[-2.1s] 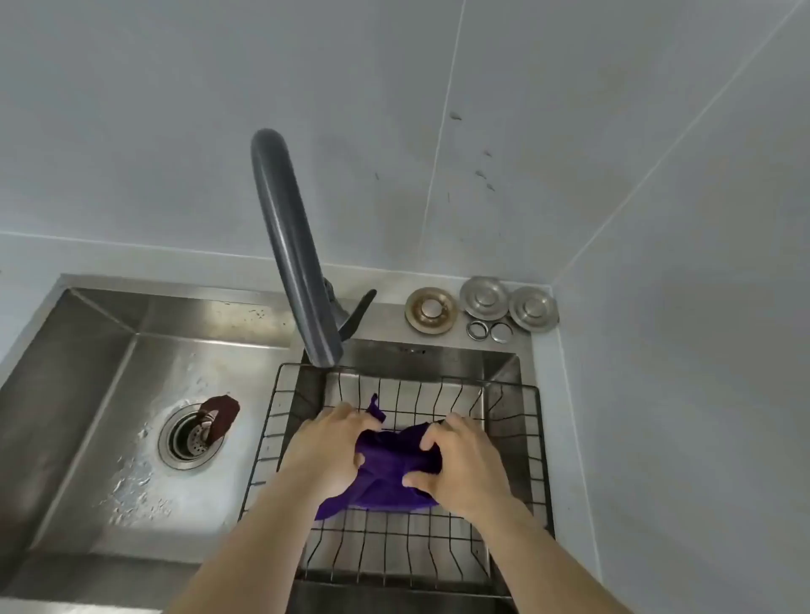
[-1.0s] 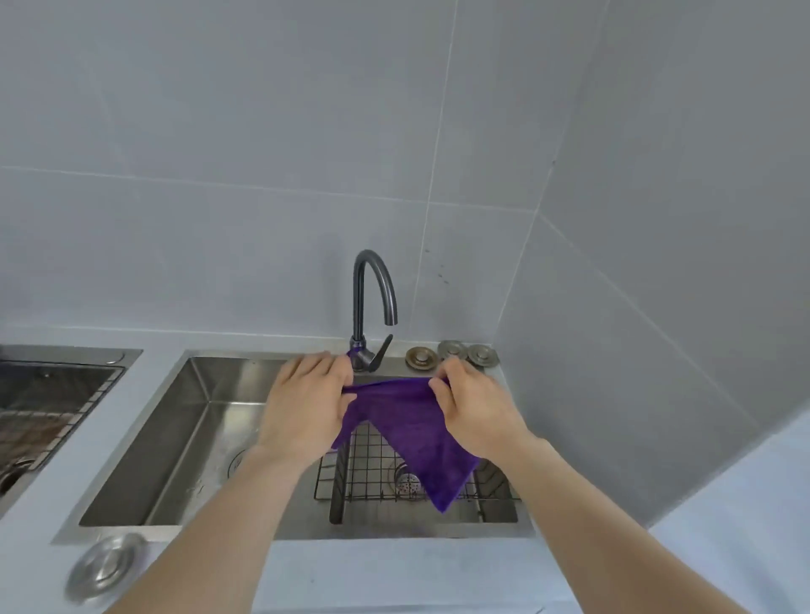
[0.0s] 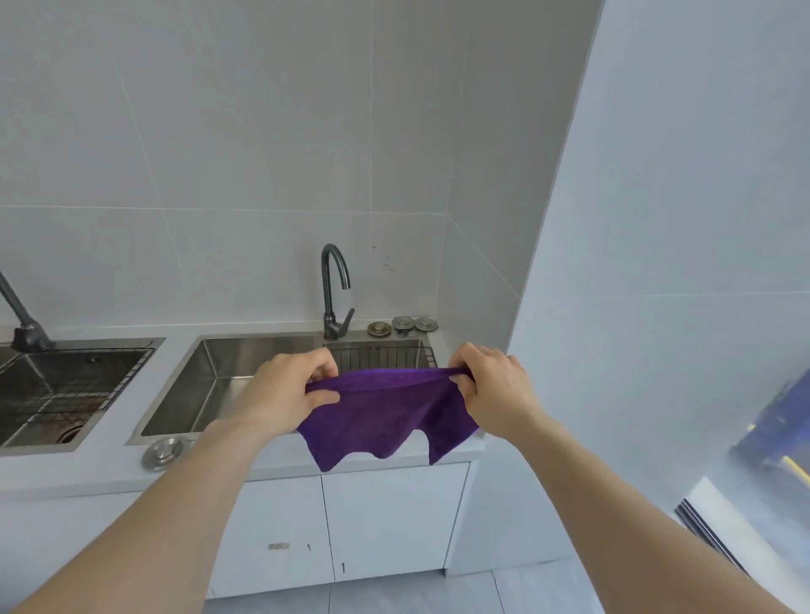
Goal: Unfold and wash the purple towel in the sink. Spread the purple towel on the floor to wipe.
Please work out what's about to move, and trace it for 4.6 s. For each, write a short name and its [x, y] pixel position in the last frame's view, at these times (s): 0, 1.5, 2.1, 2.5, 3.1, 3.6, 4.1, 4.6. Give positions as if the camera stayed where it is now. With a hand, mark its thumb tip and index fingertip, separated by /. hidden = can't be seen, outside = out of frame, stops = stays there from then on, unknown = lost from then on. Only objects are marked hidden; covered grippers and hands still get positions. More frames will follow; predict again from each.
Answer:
purple towel: [383, 411] outside outside outside outside outside outside outside
left hand: [338, 399]/[333, 386] outside outside outside outside stops
right hand: [462, 374]/[456, 372] outside outside outside outside outside outside outside

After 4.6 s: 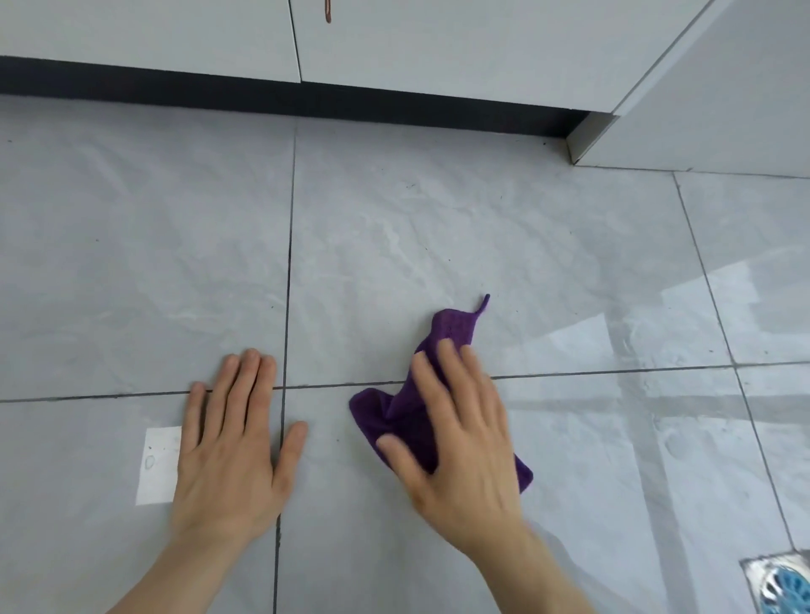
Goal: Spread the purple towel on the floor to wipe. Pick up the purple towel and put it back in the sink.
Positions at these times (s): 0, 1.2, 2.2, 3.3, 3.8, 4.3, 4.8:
purple towel: [428, 399] [347, 434] [438, 366] [388, 429] [399, 513] outside outside
left hand: [295, 424]/[261, 364] [288, 420]/[259, 362] [295, 427]/[262, 363] [344, 464]/[350, 428] [333, 572]/[374, 519] outside outside
right hand: [391, 431]/[423, 358] [313, 473]/[320, 418] [435, 424]/[477, 366] [431, 462]/[416, 416] [459, 546]/[426, 505] outside/[472, 602] outside

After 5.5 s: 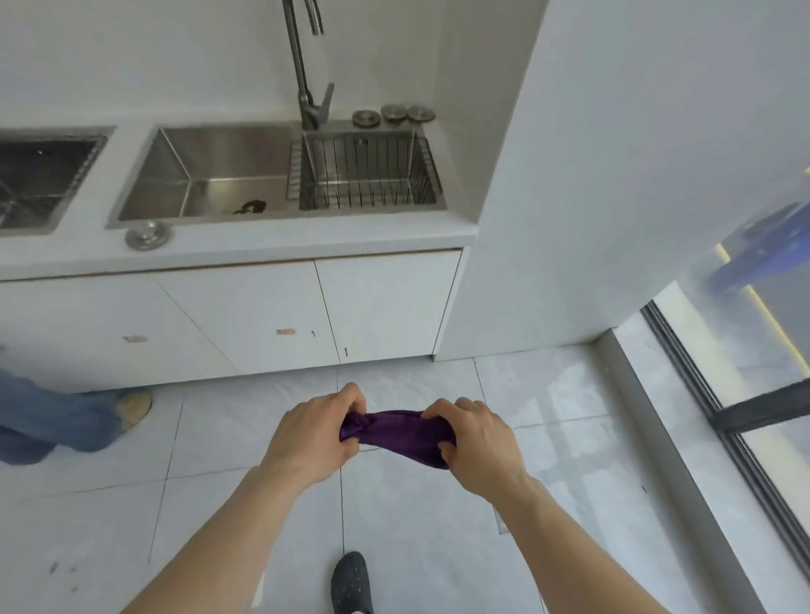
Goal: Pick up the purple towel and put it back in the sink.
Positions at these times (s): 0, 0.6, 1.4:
purple towel: [397, 434] [334, 223] [328, 116]
left hand: [346, 436]/[356, 416] [275, 228]/[280, 202] [297, 120]/[303, 95]
right hand: [449, 440]/[425, 413] [404, 227]/[368, 194] [372, 119]/[351, 103]

